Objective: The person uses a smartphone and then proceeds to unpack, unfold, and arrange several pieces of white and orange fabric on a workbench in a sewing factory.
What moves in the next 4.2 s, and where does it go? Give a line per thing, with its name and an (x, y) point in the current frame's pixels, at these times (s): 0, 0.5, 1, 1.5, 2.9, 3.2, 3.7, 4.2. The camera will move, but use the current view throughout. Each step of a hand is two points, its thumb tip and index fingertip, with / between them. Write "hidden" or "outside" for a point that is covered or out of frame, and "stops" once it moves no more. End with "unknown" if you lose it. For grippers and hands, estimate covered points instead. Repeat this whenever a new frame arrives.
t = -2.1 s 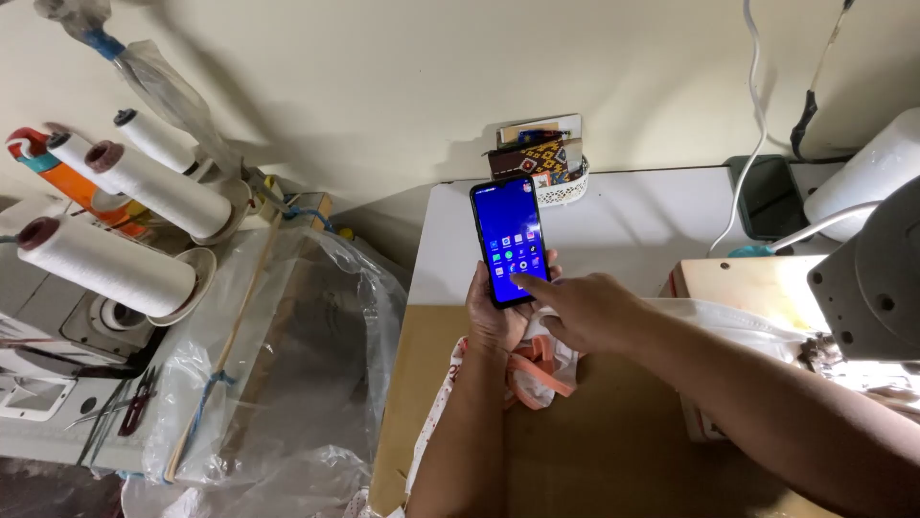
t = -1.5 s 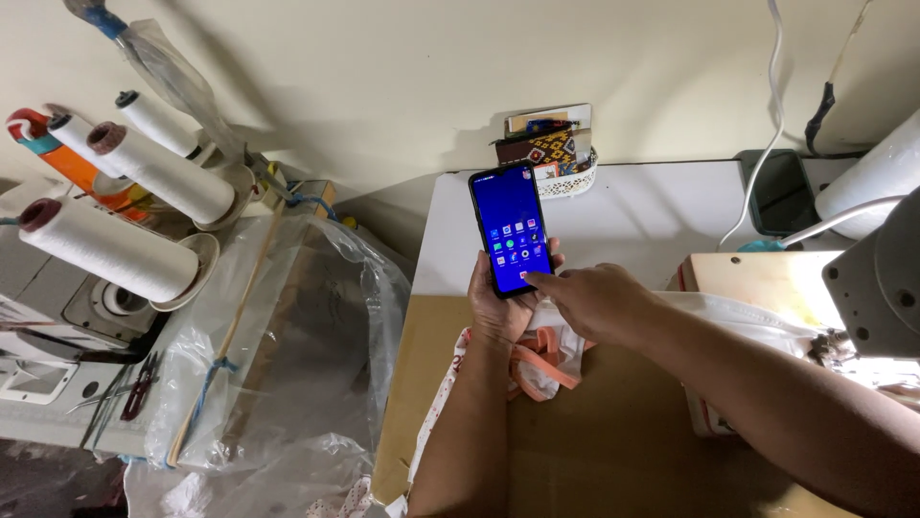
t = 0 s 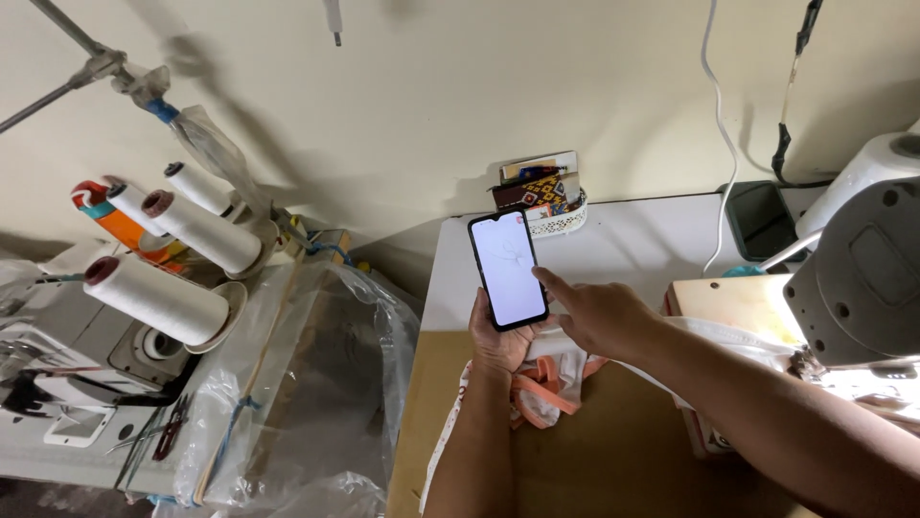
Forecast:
right hand: (565, 321)/(541, 274) (566, 288)/(554, 231) (556, 327)/(529, 277) (570, 381)/(555, 367) (560, 312)/(541, 258) (563, 306)/(544, 252) (563, 334)/(528, 288) (569, 344)/(528, 301)

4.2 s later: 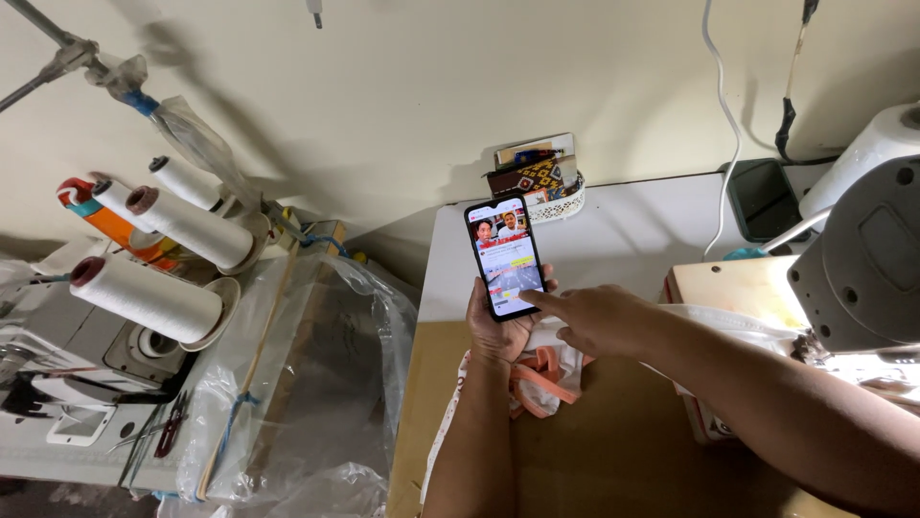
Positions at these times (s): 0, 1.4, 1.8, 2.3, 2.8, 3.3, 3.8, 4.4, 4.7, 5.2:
right hand: (567, 334)/(525, 291) (563, 330)/(525, 283) (565, 333)/(527, 287) (565, 332)/(526, 286) (563, 331)/(525, 287) (561, 317)/(525, 269) (564, 314)/(530, 266) (564, 325)/(533, 284) (561, 318)/(528, 269) (562, 319)/(531, 272)

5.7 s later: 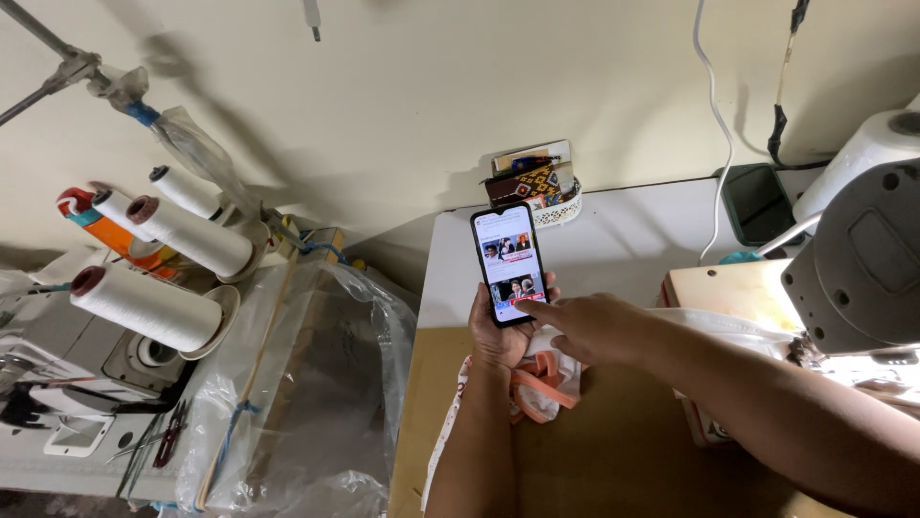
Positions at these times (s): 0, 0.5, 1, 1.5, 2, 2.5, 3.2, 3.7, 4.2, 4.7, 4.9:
right hand: (561, 343)/(520, 300) (560, 323)/(528, 278) (562, 353)/(532, 329) (561, 339)/(522, 290) (564, 324)/(531, 278) (561, 334)/(523, 294) (563, 341)/(524, 294) (566, 340)/(531, 298) stops

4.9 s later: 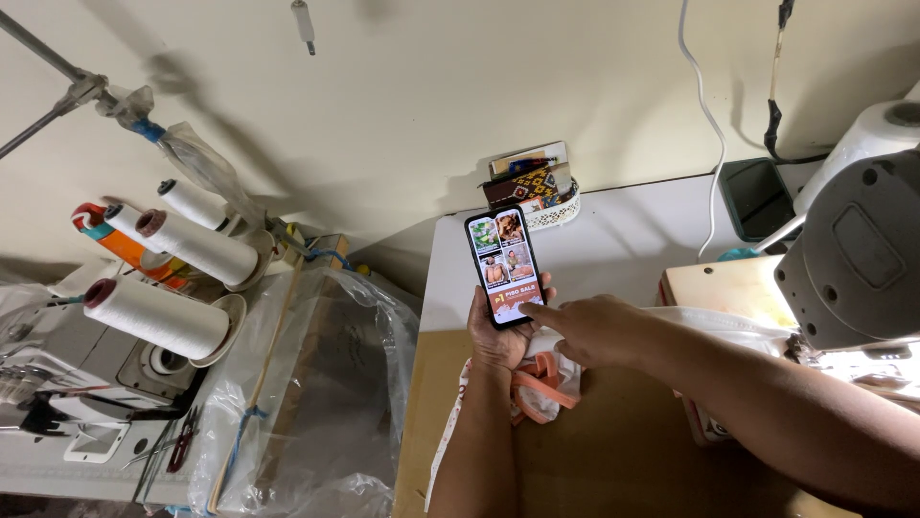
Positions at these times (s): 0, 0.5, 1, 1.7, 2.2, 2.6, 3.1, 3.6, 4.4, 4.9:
right hand: (562, 345)/(527, 305) (566, 349)/(528, 314) (565, 347)/(529, 308) (565, 347)/(527, 308) (566, 347)/(527, 307) (564, 338)/(527, 292) (564, 338)/(523, 297) (564, 328)/(528, 284) (556, 354)/(564, 362) (567, 349)/(571, 353)

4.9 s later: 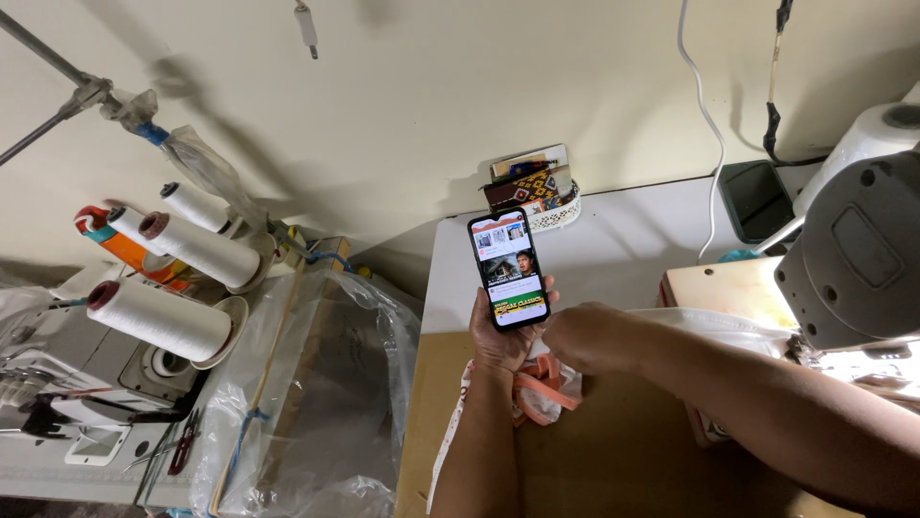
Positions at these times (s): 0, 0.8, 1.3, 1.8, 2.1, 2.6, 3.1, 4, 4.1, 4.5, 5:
right hand: (568, 350)/(572, 354) (562, 335)/(532, 310) (561, 335)/(529, 301) (560, 329)/(528, 289) (563, 326)/(531, 283) (561, 334)/(525, 297) (560, 334)/(527, 295) (563, 331)/(534, 287) (565, 321)/(533, 273) (565, 331)/(531, 284) (562, 335)/(527, 286)

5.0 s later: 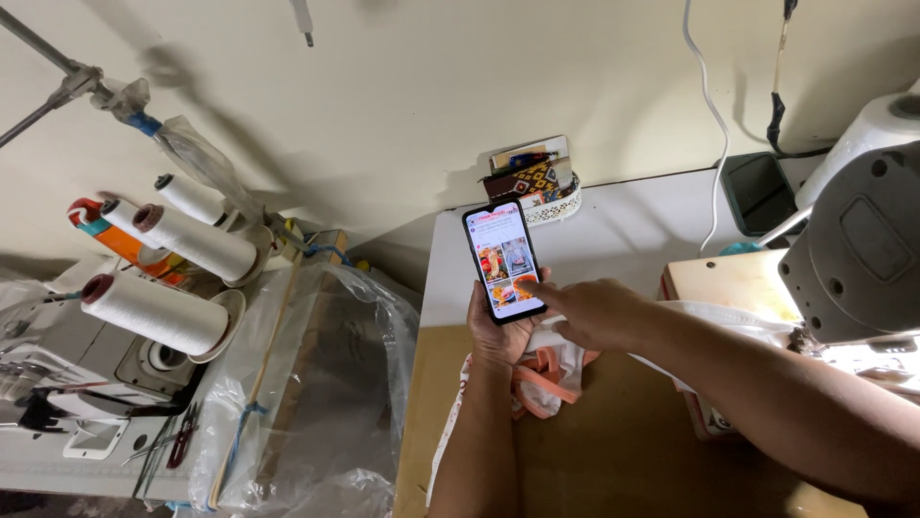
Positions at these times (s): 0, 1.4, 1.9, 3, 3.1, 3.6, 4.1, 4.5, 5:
right hand: (563, 326)/(528, 277) (563, 316)/(531, 268) (565, 325)/(530, 282) (566, 353)/(530, 329) (564, 353)/(528, 329) (567, 356)/(539, 335) (568, 355)/(542, 332) (568, 355)/(544, 333) (554, 323)/(522, 283)

